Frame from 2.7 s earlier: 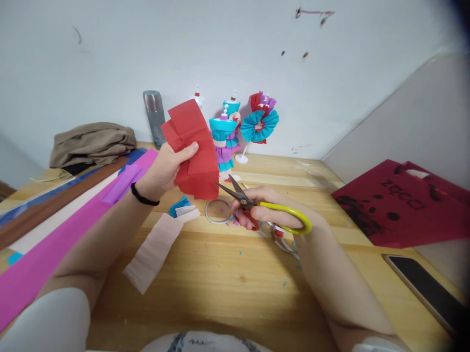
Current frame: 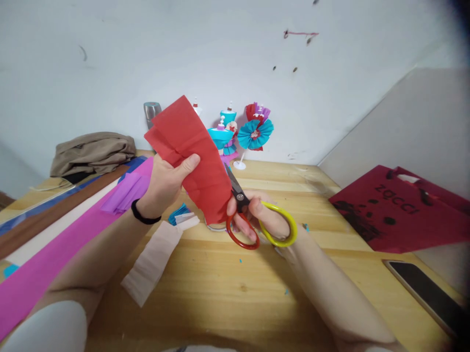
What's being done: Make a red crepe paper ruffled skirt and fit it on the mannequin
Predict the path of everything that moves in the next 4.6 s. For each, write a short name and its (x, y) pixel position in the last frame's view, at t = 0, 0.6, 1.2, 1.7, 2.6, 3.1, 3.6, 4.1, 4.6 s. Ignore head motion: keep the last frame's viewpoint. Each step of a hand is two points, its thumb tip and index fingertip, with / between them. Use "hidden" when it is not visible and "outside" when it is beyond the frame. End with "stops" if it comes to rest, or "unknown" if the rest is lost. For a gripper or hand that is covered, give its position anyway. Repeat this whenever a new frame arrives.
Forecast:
red crepe paper strip: (196, 156) (196, 156) (196, 155) (198, 157) (201, 162) (203, 162) (205, 165) stops
red crepe paper strip: (188, 176) (187, 175) (187, 175) (190, 177) (191, 182) (191, 182) (193, 185) stops
left hand: (199, 154)/(196, 147) (198, 154)/(194, 147) (199, 156)/(196, 149) (202, 157)/(199, 150) (205, 160)/(196, 145) (206, 160)/(199, 149) (207, 163)/(205, 155) stops

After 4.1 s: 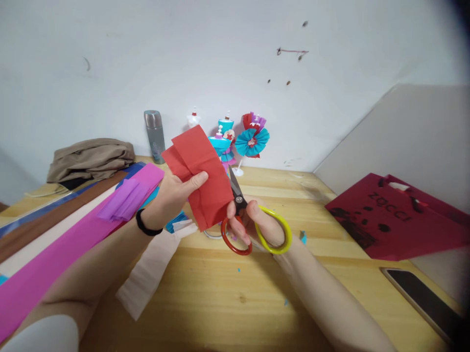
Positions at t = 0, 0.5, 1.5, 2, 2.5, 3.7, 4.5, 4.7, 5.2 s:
red crepe paper strip: (205, 174) (205, 175) (201, 174) (208, 181) (208, 180) (215, 185) (214, 188) (216, 189) (215, 192)
red crepe paper strip: (192, 194) (193, 193) (186, 187) (192, 195) (192, 195) (197, 199) stops
left hand: (207, 173)/(206, 164) (208, 173)/(206, 163) (205, 164)/(200, 159) (211, 171)/(210, 169) (211, 173)/(211, 167) (216, 180)/(218, 176) (216, 181)/(217, 179) (219, 185)/(221, 185) (219, 183)/(218, 180)
right hand: (249, 198)/(229, 216) (251, 198)/(232, 219) (251, 207)/(227, 222) (251, 200)/(228, 218) (247, 199)/(228, 217) (252, 197)/(230, 213) (258, 195)/(231, 213) (258, 193)/(233, 211) (257, 190)/(235, 211)

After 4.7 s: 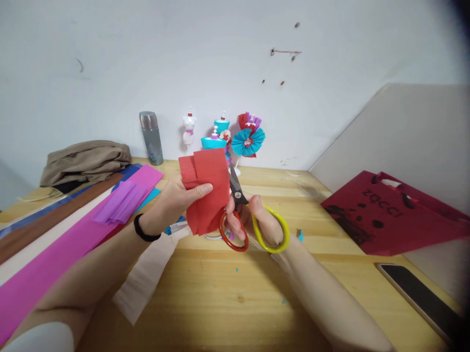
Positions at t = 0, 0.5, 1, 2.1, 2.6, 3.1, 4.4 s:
scissors with red and yellow handles: (241, 202) (242, 203) (243, 201) (247, 197) (231, 263) (198, 277) (183, 287)
red crepe paper strip: (211, 190) (211, 193) (213, 195) (214, 197) (185, 179) (177, 166) (191, 177)
red crepe paper strip: (193, 202) (193, 203) (194, 205) (195, 207) (172, 192) (167, 192) (176, 195)
left hand: (215, 186)/(217, 186) (215, 184)/(214, 181) (217, 190)/(220, 186) (218, 193)/(217, 185) (189, 162)/(186, 155) (185, 157)/(181, 152) (195, 170)/(194, 163)
right hand: (253, 193)/(229, 212) (252, 190)/(231, 212) (257, 190)/(232, 210) (258, 184)/(237, 207) (223, 296)/(225, 273) (196, 303)/(195, 265) (191, 271)/(176, 268)

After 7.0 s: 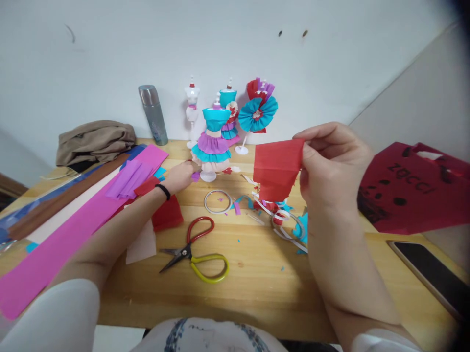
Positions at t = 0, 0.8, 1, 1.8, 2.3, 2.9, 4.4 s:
red crepe paper strip: (278, 167) (291, 168) (307, 165) (311, 185) (269, 175) (251, 173) (274, 190)
thin white tape roll: (217, 201) (220, 201) (223, 202) (219, 191) (213, 178) (210, 153) (217, 156)
right hand: (289, 138)/(297, 141) (291, 133)/(298, 134) (304, 137)/(310, 134) (303, 142)/(294, 140) (258, 160)/(270, 164) (254, 163)/(260, 166) (278, 174)/(273, 180)

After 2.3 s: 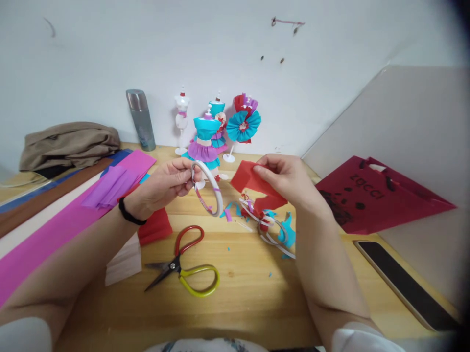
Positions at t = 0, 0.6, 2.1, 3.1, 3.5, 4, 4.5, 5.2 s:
red crepe paper strip: (258, 185) (242, 183) (264, 200) (251, 199) (235, 208) (232, 207) (359, 174) (312, 190)
thin white tape roll: (207, 188) (200, 162) (209, 153) (205, 155) (184, 170) (179, 173) (290, 129) (249, 147)
left hand: (196, 172)/(197, 174) (195, 167)/(193, 166) (194, 166)/(192, 166) (193, 169)/(194, 164) (191, 168)/(197, 157) (183, 159)/(181, 170) (191, 169)/(185, 188) (234, 197)/(223, 208)
right hand: (248, 171)/(258, 174) (245, 173)/(250, 176) (269, 185)/(263, 190) (250, 184)/(250, 186) (236, 196)/(232, 195) (235, 196)/(229, 194) (362, 171)/(349, 172) (313, 178)/(301, 178)

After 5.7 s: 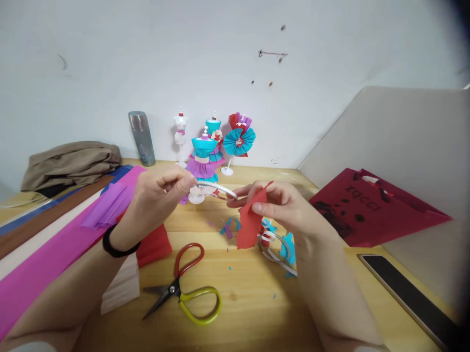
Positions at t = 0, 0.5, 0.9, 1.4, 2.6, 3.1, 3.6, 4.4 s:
red crepe paper strip: (251, 216) (232, 225) (265, 219) (263, 218) (235, 217) (242, 215) (234, 219) (230, 218)
thin white tape roll: (217, 190) (214, 211) (209, 197) (215, 199) (210, 196) (219, 191) (213, 187) (207, 190)
left hand: (196, 179)/(192, 197) (205, 209)/(206, 219) (197, 197)/(200, 203) (201, 191)/(197, 196) (200, 188)/(213, 183) (206, 194)/(209, 191) (200, 187)/(201, 186) (201, 191)/(203, 191)
right hand: (250, 206)/(247, 206) (227, 216)/(224, 215) (269, 206)/(266, 207) (266, 203)/(260, 205) (236, 205)/(231, 202) (249, 193)/(249, 194) (236, 210)/(236, 211) (232, 207)/(232, 208)

